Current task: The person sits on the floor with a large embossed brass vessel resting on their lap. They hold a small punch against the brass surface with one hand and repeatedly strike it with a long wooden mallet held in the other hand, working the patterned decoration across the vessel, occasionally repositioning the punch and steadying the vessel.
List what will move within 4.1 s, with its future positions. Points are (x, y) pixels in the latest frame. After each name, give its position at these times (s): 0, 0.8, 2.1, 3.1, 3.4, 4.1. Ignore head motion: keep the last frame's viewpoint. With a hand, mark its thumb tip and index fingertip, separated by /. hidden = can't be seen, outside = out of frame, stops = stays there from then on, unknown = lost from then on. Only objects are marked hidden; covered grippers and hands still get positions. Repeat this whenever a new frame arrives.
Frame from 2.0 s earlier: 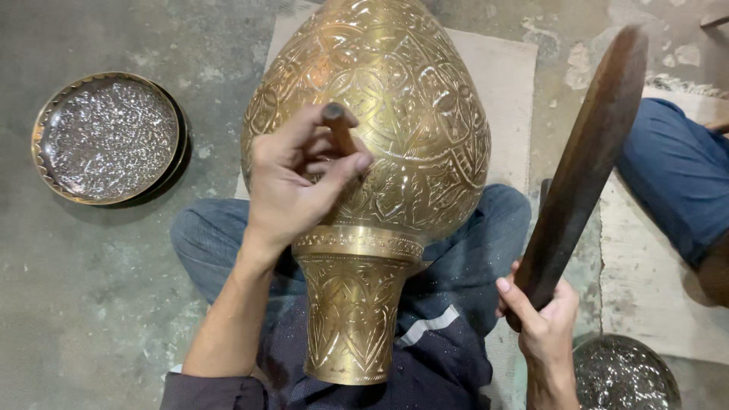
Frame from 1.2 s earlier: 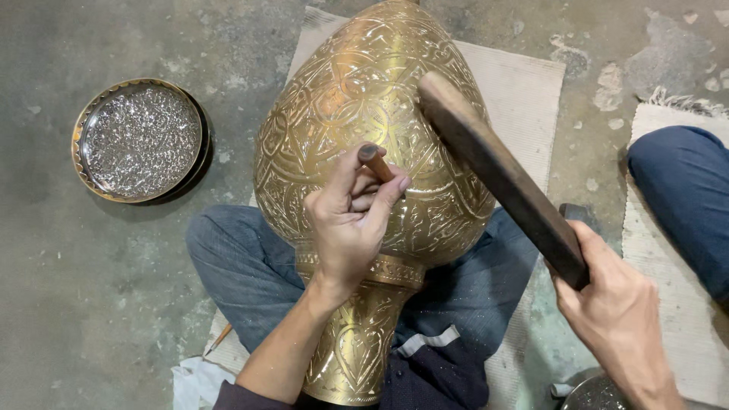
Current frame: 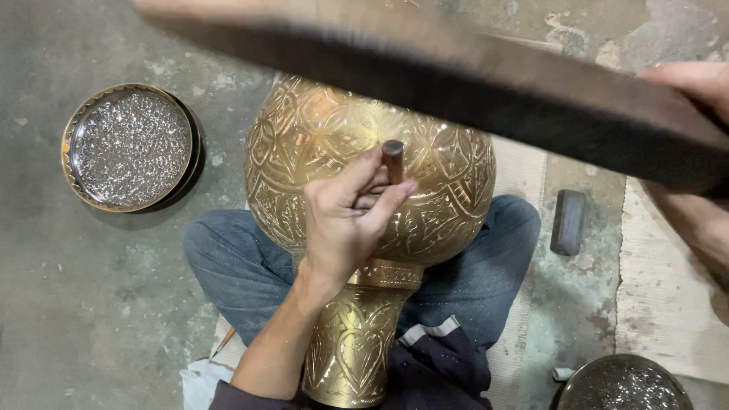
long dark wooden mallet: (456, 85) (467, 139) (509, 137) (665, 141) (619, 140) (690, 158)
small orange-handled punch: (394, 166) (415, 168) (441, 179) (447, 189) (449, 192) (436, 184)
left hand: (407, 183)/(396, 154) (420, 190)/(413, 163) (440, 204)/(449, 171) (446, 211)/(460, 177) (446, 213)/(461, 182) (435, 205)/(439, 166)
right hand: (612, 159)/(605, 117) (598, 198)/(590, 148) (585, 224)/(597, 188) (595, 217)/(596, 203) (619, 243)/(619, 228) (617, 236)/(625, 198)

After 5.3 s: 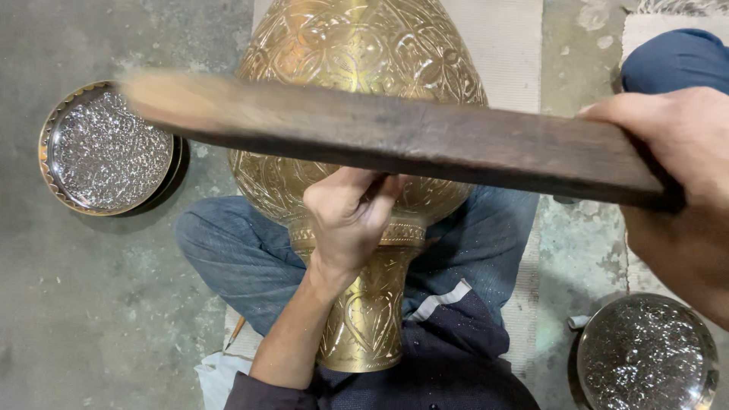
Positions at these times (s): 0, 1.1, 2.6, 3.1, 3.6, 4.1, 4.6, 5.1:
long dark wooden mallet: (404, 137) (530, 95) (493, 215) (483, 211) (537, 160) (535, 129) (477, 132) (534, 131)
small orange-handled punch: hidden (239, 181) (263, 227) (308, 196) (427, 159) (432, 168) (437, 165) (455, 163)
left hand: (396, 169)/(394, 156) (266, 177)/(242, 167) (283, 229)/(269, 215) (329, 206)/(324, 187) (423, 177)/(443, 135) (428, 185)/(454, 154) (437, 180)/(453, 158) (452, 180)/(469, 156)
right hand: (579, 166)/(584, 132) (545, 205)/(555, 189) (477, 240)/(490, 231) (474, 234)/(479, 227) (485, 253)/(491, 246) (519, 236)/(532, 226) (558, 223)/(580, 211) (568, 227)/(587, 213)

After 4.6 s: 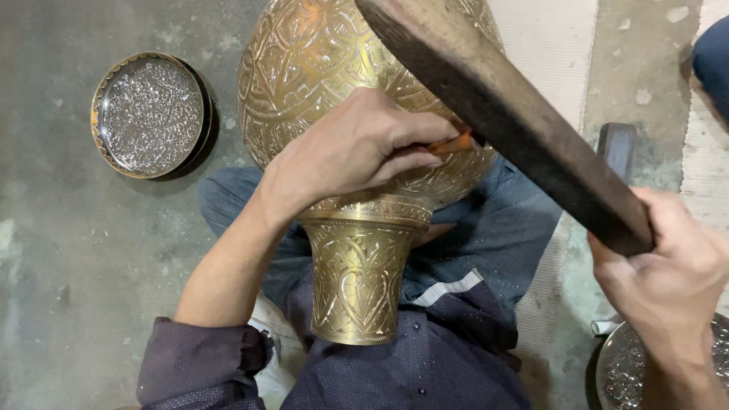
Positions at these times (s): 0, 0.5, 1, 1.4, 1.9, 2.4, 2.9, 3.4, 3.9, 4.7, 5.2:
long dark wooden mallet: (507, 114) (572, 115) (712, 202) (537, 117) outside (466, 110) (430, 86) (365, 95) (409, 139) (322, 119) (407, 168)
small orange-handled punch: (449, 145) (467, 143) (472, 140) (464, 144) (451, 141) (429, 148) (420, 147) hidden hidden hidden hidden
left hand: (447, 162)/(466, 138) (464, 163)/(483, 136) (461, 161)/(487, 126) (458, 162)/(471, 140) (442, 160)/(459, 129) (430, 160)/(433, 147) (413, 159)/(418, 133) (403, 161)/(408, 148) (398, 171)/(402, 159) (375, 177)/(376, 161) (381, 181)/(387, 173)
right hand: (588, 219)/(615, 207) (600, 224)/(624, 210) (615, 207)/(639, 206) (622, 213)/(645, 193) (638, 209)/(650, 199) (608, 207)/(625, 177) (599, 218)/(609, 195) (590, 204)/(613, 182) (575, 211)/(586, 187) (568, 211)/(587, 194) (574, 220)/(578, 210)

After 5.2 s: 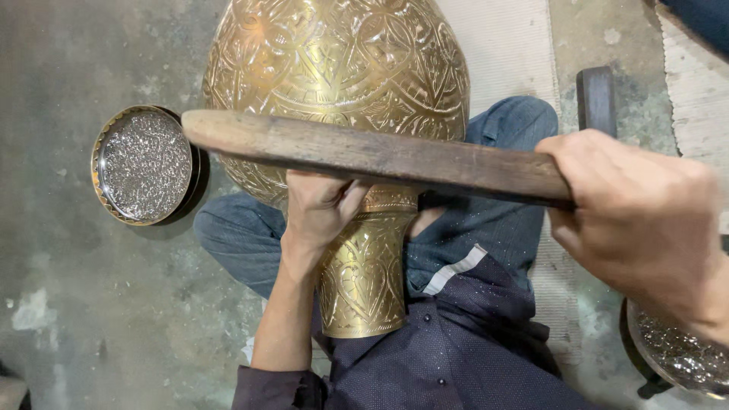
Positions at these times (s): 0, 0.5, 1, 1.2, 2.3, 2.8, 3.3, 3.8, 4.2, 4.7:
long dark wooden mallet: (382, 158) (279, 162) (286, 184) (367, 171) (364, 188) (364, 184) (539, 123) (511, 180) (569, 65) (465, 90)
small orange-handled punch: hidden hidden hidden hidden hidden hidden (230, 224) (248, 188) (340, 105) (346, 128)
left hand: (366, 177)/(368, 168) (363, 179)/(361, 164) (357, 188)/(356, 179) (355, 193)/(355, 181) (376, 189)/(378, 170) (365, 183)/(378, 170) (242, 214)/(221, 213) (268, 183)/(246, 174) (365, 114)/(346, 91) (369, 127)/(337, 101)
right hand: (553, 173)/(553, 161) (575, 192)/(588, 162) (524, 169)/(542, 153) (546, 183)/(560, 166) (504, 177)/(538, 166) (524, 182)/(550, 178) (516, 198)/(527, 194) (498, 206)/(509, 208) (525, 184)/(532, 170) (551, 126)/(551, 93)

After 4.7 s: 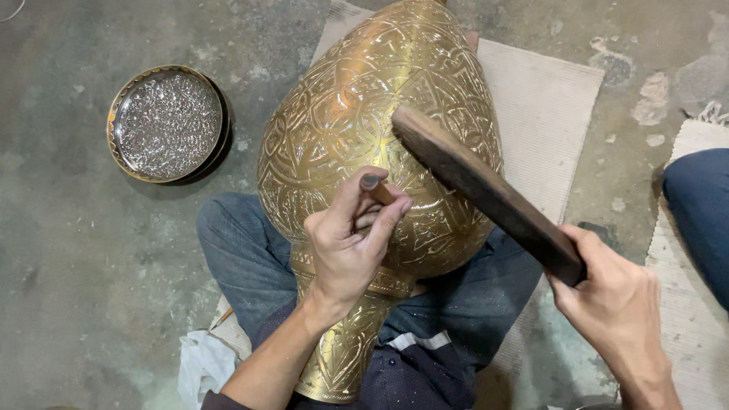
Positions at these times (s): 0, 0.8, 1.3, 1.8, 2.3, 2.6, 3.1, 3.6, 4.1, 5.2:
long dark wooden mallet: (490, 194) (474, 162) (472, 157) (654, 138) (458, 153) (439, 154) (400, 154) (438, 132) (422, 168) (552, 202)
small orange-handled punch: (384, 195) (404, 193) (418, 189) (417, 189) (414, 193) (405, 194) (388, 197) (397, 193) (389, 201) (405, 194)
left hand: (404, 202)/(386, 170) (422, 201)/(408, 200) (434, 204)/(425, 185) (426, 207)/(421, 169) (426, 213)/(415, 190) (420, 210)/(405, 196) (403, 206)/(385, 203) (409, 208)/(404, 177) (398, 213)/(393, 201) (413, 209)/(419, 179)
right hand: (550, 258)/(560, 231) (600, 182)/(579, 132) (608, 204)/(589, 167) (611, 196)/(602, 173) (594, 211)/(588, 182) (586, 217)/(577, 187) (563, 224)/(545, 170) (564, 223)/(558, 165) (571, 242)/(558, 186) (555, 236)/(579, 180)

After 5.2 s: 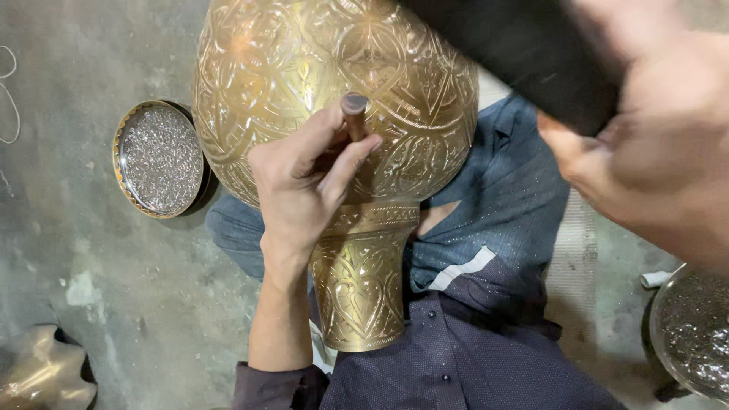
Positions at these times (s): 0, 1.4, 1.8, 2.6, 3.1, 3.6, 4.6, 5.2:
long dark wooden mallet: (518, 46) (373, 89) (500, 59) (373, 118) (507, 56) (343, 124) (361, 144) (521, 159)
small orange-handled punch: (357, 122) (362, 142) (368, 141) (377, 143) (383, 145) hidden hidden (186, 186)
left hand: (376, 134)/(361, 98) (377, 149)/(361, 136) (380, 152)/(369, 127) (389, 162)/(381, 150) (383, 160)/(379, 139) (388, 166)/(385, 155) (390, 177)/(397, 166) (196, 174)/(191, 172)
right hand: (541, 87)/outside (575, 137)/(559, 95) (548, 121)/(563, 68) (519, 114)/(518, 92) (555, 127)/(574, 114) (548, 138)/(533, 138) (545, 161)/(522, 149) (504, 228)/(532, 207)

